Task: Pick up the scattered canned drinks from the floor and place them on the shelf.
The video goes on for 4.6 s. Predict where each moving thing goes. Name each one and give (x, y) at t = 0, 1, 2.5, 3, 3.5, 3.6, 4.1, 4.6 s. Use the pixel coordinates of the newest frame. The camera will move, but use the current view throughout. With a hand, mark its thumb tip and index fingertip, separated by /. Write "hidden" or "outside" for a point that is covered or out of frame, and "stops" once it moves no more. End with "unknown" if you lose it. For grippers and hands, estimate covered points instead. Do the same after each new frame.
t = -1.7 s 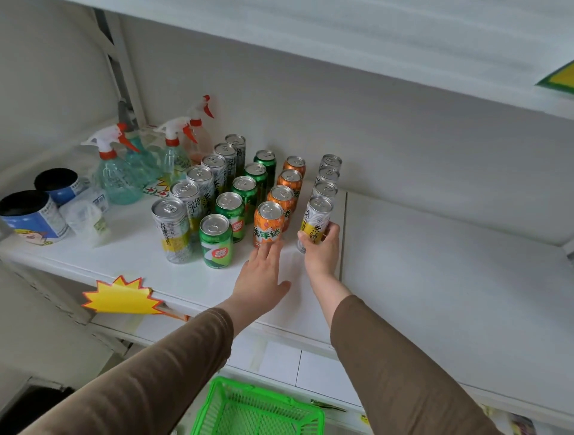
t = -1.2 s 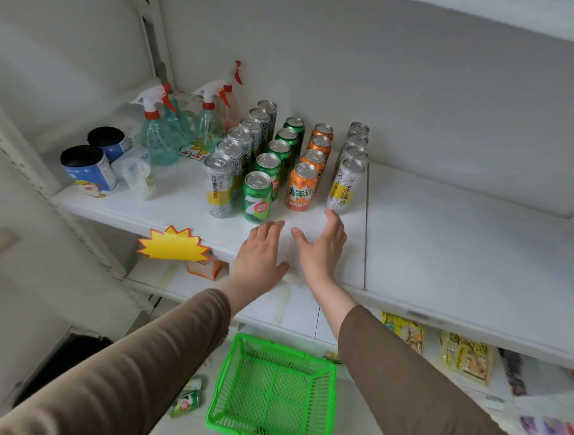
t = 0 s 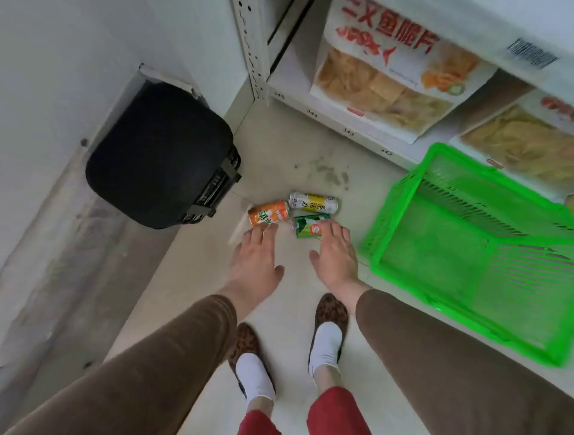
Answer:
green 7-Up can: (311, 225) (324, 197) hidden hidden hidden hidden hidden hidden
left hand: (281, 262)/(272, 220) (281, 248)/(275, 188) unknown
right hand: (315, 252)/(318, 223) (317, 226)/(348, 192) unknown

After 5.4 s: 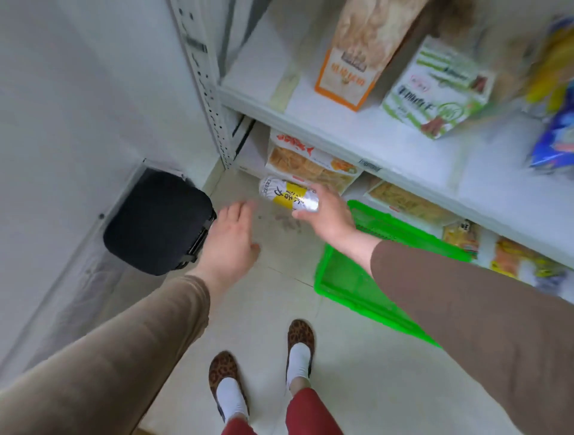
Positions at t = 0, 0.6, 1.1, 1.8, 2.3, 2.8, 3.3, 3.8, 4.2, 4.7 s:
silver and yellow can: (289, 195) hidden hidden outside outside outside stops

